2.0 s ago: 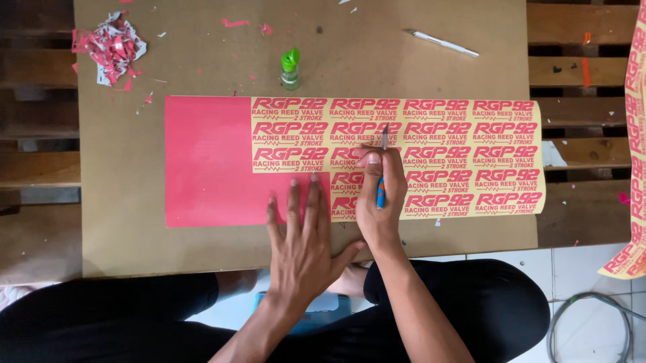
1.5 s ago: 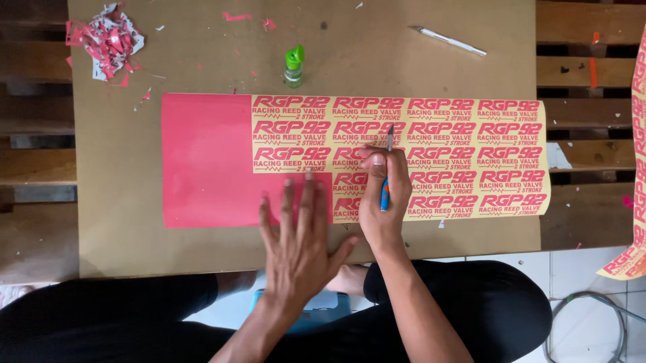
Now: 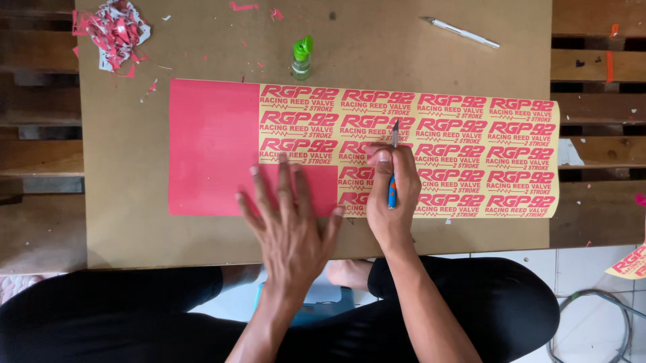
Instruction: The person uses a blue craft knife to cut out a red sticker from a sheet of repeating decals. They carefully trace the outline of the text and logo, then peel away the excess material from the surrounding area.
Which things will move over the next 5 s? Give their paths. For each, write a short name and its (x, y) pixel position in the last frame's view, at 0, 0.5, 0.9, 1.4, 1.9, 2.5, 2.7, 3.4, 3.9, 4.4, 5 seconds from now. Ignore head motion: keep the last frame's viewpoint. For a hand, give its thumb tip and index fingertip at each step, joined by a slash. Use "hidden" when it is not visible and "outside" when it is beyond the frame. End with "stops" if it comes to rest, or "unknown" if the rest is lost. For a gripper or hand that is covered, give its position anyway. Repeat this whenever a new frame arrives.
blue craft knife: (394, 167) (394, 170) (392, 169) (400, 191) (256, 233) (165, 73) (173, 75) (171, 78) (168, 79) (164, 88) (142, 90)
left hand: (344, 207)/(297, 163) (356, 219)/(315, 170) (367, 237)/(330, 184) (265, 282)/(254, 219) (177, 254)/(100, 218) (168, 148)/(137, 83) (167, 147)/(139, 82) (152, 133)/(125, 79) (140, 129)/(122, 86) (144, 138)/(124, 87) (125, 121)/(102, 73)
right hand: (387, 154)/(371, 164) (389, 156)/(373, 166) (386, 156)/(370, 166) (402, 183)/(379, 176) (246, 233)/(253, 228) (166, 78)/(158, 68) (173, 77)/(166, 72) (174, 81)/(169, 78) (173, 81)/(167, 78) (167, 87)/(158, 87) (154, 96)/(150, 99)

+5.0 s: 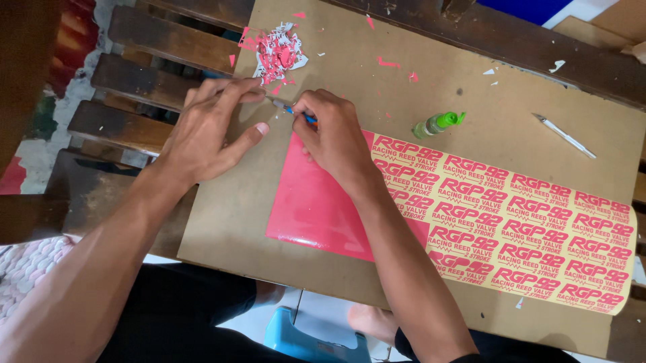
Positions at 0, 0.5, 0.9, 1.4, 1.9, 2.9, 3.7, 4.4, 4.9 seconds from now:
blue craft knife: (293, 111) (302, 116) (300, 117) (301, 116) (301, 114) (299, 114) (315, 97) (362, 89) outside
left hand: (262, 132)/(262, 88) (267, 141)/(265, 99) (266, 142)/(264, 97) (266, 144)/(263, 99) (266, 143)/(266, 96) (254, 120)/(252, 80) (214, 78)/(216, 55) (218, 78)/(209, 41) (384, 280)/(397, 223)
right hand: (300, 119)/(295, 120) (305, 114)/(302, 114) (303, 115)/(302, 116) (304, 113)/(302, 116) (305, 112)/(304, 114) (307, 116)/(305, 121) (320, 101)/(313, 99) (355, 87)/(360, 83) outside

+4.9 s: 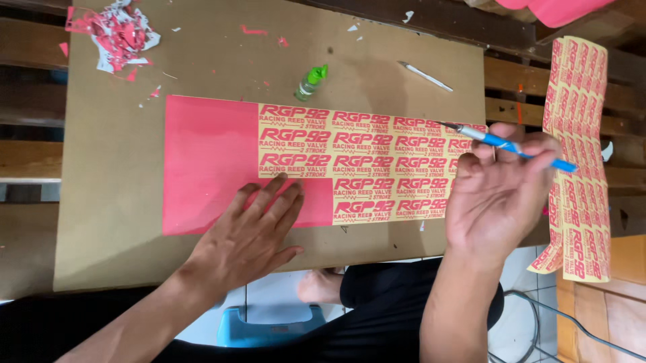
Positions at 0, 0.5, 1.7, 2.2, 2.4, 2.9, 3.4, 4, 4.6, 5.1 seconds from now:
blue craft knife: (508, 146) (383, 175) (376, 169) (372, 175) (375, 173) (396, 169) stops
left hand: (303, 247)/(301, 190) (324, 240)/(320, 192) (326, 225)/(328, 194) (336, 243)/(340, 210) (333, 243)/(341, 204) (333, 236)/(344, 199) (326, 236)/(335, 197) (331, 218)/(338, 198) (321, 212)/(332, 196) (332, 225)/(336, 196)
right hand: (549, 157)/(525, 155) (362, 173)/(374, 173) (355, 167)/(365, 172) (353, 178)/(362, 177) (358, 174)/(365, 174) (382, 164)/(387, 167) stops

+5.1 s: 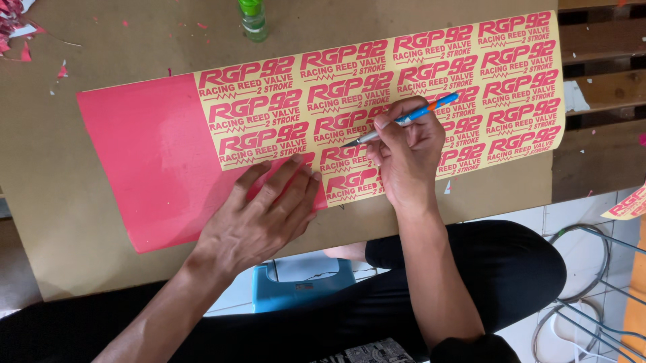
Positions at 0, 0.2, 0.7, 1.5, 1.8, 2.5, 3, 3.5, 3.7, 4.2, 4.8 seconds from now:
blue craft knife: (401, 122) (401, 120) (404, 119) (365, 148) (358, 151) (359, 150) (365, 145) (377, 135) (366, 139) (364, 136) (355, 145)
left hand: (319, 210)/(316, 176) (316, 212)/(315, 176) (307, 214)/(307, 179) (306, 213)/(301, 183) (306, 213)/(301, 183) (304, 215)/(299, 184) (303, 216)/(296, 186) (299, 221)/(290, 191) stops
right hand: (376, 117)/(387, 122) (375, 116)/(387, 123) (373, 117)/(386, 119) (334, 154)/(349, 149) (333, 161)/(342, 157) (336, 160)/(343, 154) (340, 151)/(350, 149) (352, 139)/(364, 136) (340, 145)/(349, 140) (337, 140)/(349, 141) (330, 152)/(338, 149)

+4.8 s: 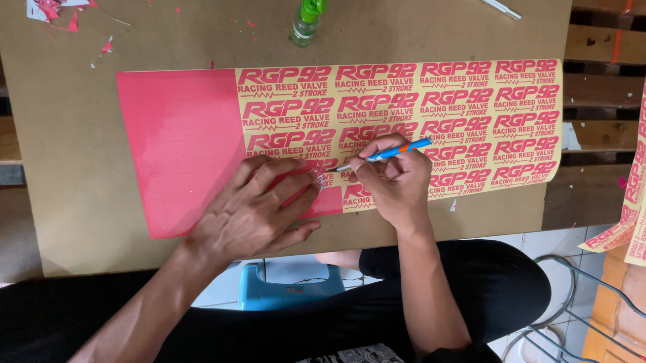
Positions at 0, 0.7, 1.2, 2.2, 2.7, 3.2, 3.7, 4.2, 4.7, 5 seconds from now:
blue craft knife: (378, 156) (377, 168) (386, 170) (379, 169) (378, 168) stops
strip of excess red vinyl: (318, 180) (317, 184) (315, 185) (310, 184) (308, 183) stops
left hand: (320, 222)/(314, 190) (320, 223)/(310, 193) (317, 223)/(306, 196) (315, 212)/(299, 194) stops
right hand: (353, 160)/(362, 158) (348, 177)/(359, 162) (356, 174)/(367, 162) (351, 169)/(364, 170) stops

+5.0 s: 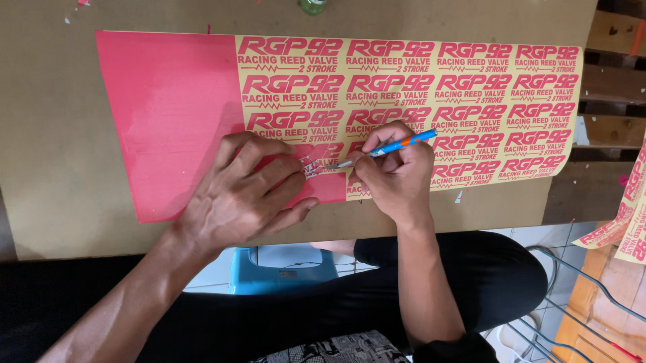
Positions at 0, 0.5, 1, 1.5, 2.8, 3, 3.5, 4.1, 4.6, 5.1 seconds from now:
left hand: (319, 196)/(298, 180) (318, 197)/(296, 182) (318, 196)/(296, 182) (318, 196)/(294, 182) (317, 194)/(290, 184) (316, 192)/(290, 182) (315, 190)/(292, 178) (315, 191)/(291, 179) (314, 191)/(287, 177) (313, 188)/(283, 178)
right hand: (355, 152)/(367, 151) (358, 150)/(369, 150) (355, 146)/(368, 148) (357, 147)/(369, 148) (362, 139)/(376, 140) (359, 138)/(375, 139) (361, 136)/(374, 139) (356, 143)/(370, 144) (363, 134)/(379, 135) (358, 143)/(373, 145)

